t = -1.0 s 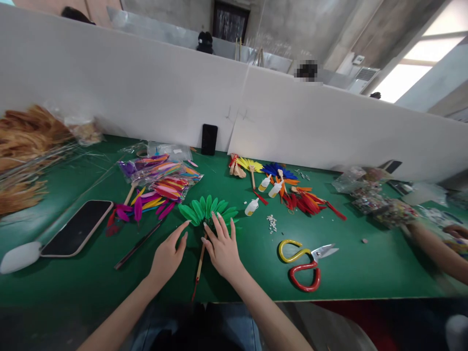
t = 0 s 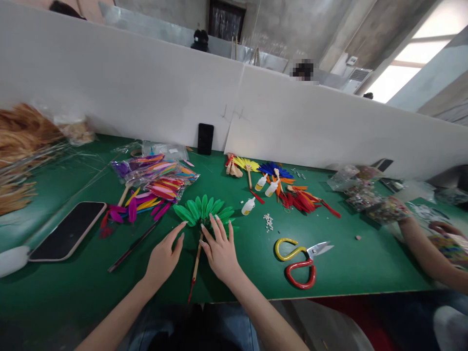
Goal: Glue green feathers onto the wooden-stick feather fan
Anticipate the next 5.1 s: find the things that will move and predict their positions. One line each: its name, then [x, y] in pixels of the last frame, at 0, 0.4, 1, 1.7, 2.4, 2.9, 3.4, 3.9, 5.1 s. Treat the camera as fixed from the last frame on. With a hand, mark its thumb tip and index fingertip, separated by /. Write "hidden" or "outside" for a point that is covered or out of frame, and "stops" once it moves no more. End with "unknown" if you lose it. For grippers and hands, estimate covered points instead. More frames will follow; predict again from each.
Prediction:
small white glue bottle: [248, 207] [248, 207] [248, 207] [248, 207] [248, 207] [248, 207] [248, 207] [249, 206] [213, 207]
single green feather: hidden hidden hidden hidden [187, 247] [186, 230] [184, 217] [183, 205] [195, 193]
left hand: [184, 237]/[186, 224] [183, 238]/[186, 224] [181, 237]/[185, 223] [181, 237]/[184, 223] [196, 198]/[203, 194] [222, 214]/[223, 208] [229, 239]/[232, 230] [191, 206]/[199, 208] [203, 194]/[210, 205]
right hand: [202, 242]/[201, 226] [203, 241]/[202, 224] [204, 240]/[201, 224] [203, 237]/[200, 221] [221, 230]/[216, 235] [199, 271]/[201, 276] [207, 264]/[207, 271] [248, 213]/[260, 201] [207, 216]/[209, 201]

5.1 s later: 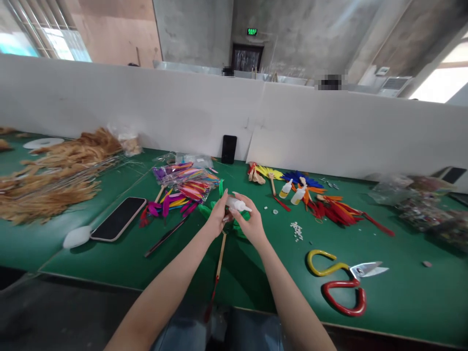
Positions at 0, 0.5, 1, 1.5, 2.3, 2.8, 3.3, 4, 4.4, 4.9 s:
small white glue bottle: [238, 205] [227, 204] [228, 199] [233, 201] stops
single green feather: [221, 189] [207, 188] [216, 189] [223, 199] [228, 207] stops
left hand: [229, 189]/[235, 202] [221, 186]/[221, 200] [229, 193]/[226, 188] [233, 203]/[231, 195] [239, 210]/[239, 196] [239, 210]/[239, 198] [240, 209]/[240, 199] [240, 210]/[241, 198] stops
right hand: [232, 210]/[234, 196] [249, 200]/[239, 201] [223, 209]/[223, 201] [228, 210]/[230, 204] [237, 212]/[230, 206] [236, 214]/[229, 205] [235, 212]/[229, 204] [237, 212]/[231, 202] stops

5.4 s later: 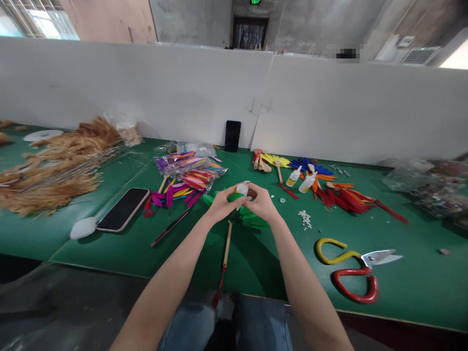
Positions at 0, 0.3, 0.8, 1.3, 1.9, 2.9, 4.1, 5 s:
small white glue bottle: [242, 191] [242, 191] [237, 192] [238, 191] [235, 196] [235, 196] [232, 198] [229, 199]
single green feather: [235, 197] [234, 196] [231, 196] [231, 197] [228, 218] [238, 261] stops
left hand: [248, 197]/[247, 183] [248, 198]/[247, 182] [242, 199]/[243, 187] [242, 200]/[242, 188] [218, 216]/[224, 202] [230, 253]/[234, 234] stops
right hand: [246, 201]/[239, 191] [243, 200]/[239, 193] [237, 202]/[233, 192] [238, 203]/[232, 191] [229, 202]/[234, 197] [229, 203]/[231, 195] [226, 205]/[228, 197] [224, 207]/[226, 198]

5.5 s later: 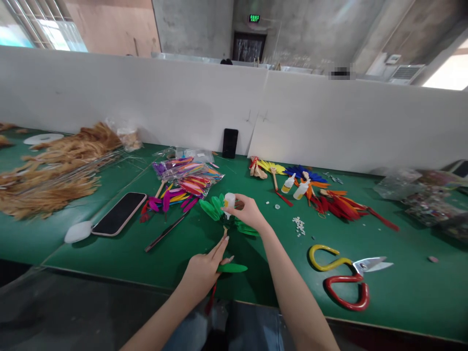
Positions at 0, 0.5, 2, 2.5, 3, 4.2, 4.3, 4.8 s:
small white glue bottle: [229, 203] [228, 205] [235, 201] [234, 201] [240, 200] [233, 207] [232, 207] [228, 209]
single green feather: [232, 268] [232, 267] [238, 207] [237, 208] [231, 206] [231, 272] stops
left hand: [223, 258]/[229, 240] [221, 259]/[229, 240] [237, 208]/[238, 206] [236, 210]/[239, 201] [224, 208]/[233, 193] [225, 262]/[231, 248] stops
right hand: [223, 210]/[225, 201] [223, 212]/[226, 207] [234, 210]/[234, 209] [232, 211]/[231, 207] [235, 207]/[236, 199] [226, 213]/[229, 204] [225, 213]/[228, 205] [222, 217]/[224, 207]

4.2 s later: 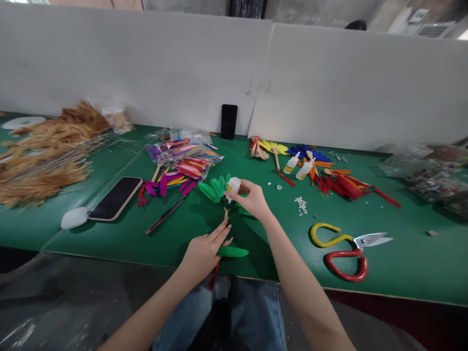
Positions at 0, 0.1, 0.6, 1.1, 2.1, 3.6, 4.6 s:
small white glue bottle: [233, 188] [232, 188] [228, 191] [234, 187] [233, 188] [257, 173] [292, 200]
left hand: [226, 243]/[232, 229] [226, 243]/[231, 228] [226, 243]/[231, 228] [227, 242]/[231, 229] [226, 243]/[231, 228] [227, 243]/[232, 229] [216, 253]/[232, 233]
right hand: [226, 194]/[228, 185] [225, 195]/[227, 186] [222, 199]/[223, 189] [228, 193]/[230, 184] [226, 195]/[229, 185] [256, 172]/[254, 168] [294, 203]/[285, 199]

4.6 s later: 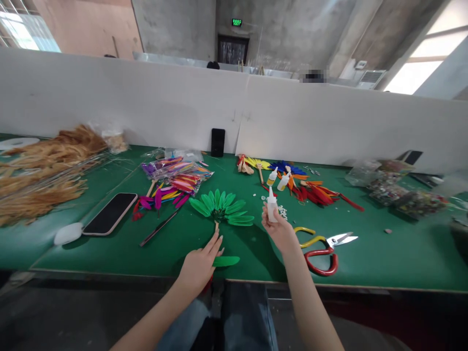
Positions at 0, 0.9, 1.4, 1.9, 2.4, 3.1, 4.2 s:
small white glue bottle: [272, 207] [264, 201] [266, 207] [263, 206] [256, 195] [256, 195] [262, 200]
single green feather: [225, 261] hidden hidden [227, 239] [223, 225] [226, 230] [199, 204]
left hand: [208, 260]/[223, 240] [221, 196]/[224, 195] [219, 203]/[225, 211] [214, 238]/[228, 231] [213, 230]/[222, 224] [211, 233]/[226, 219] [203, 209]/[208, 203]
right hand: [273, 209]/[266, 206] [256, 205]/[259, 202] [255, 210]/[262, 205] [258, 215]/[260, 222] [241, 209]/[245, 217] [243, 205]/[246, 211] [258, 204]/[264, 197]

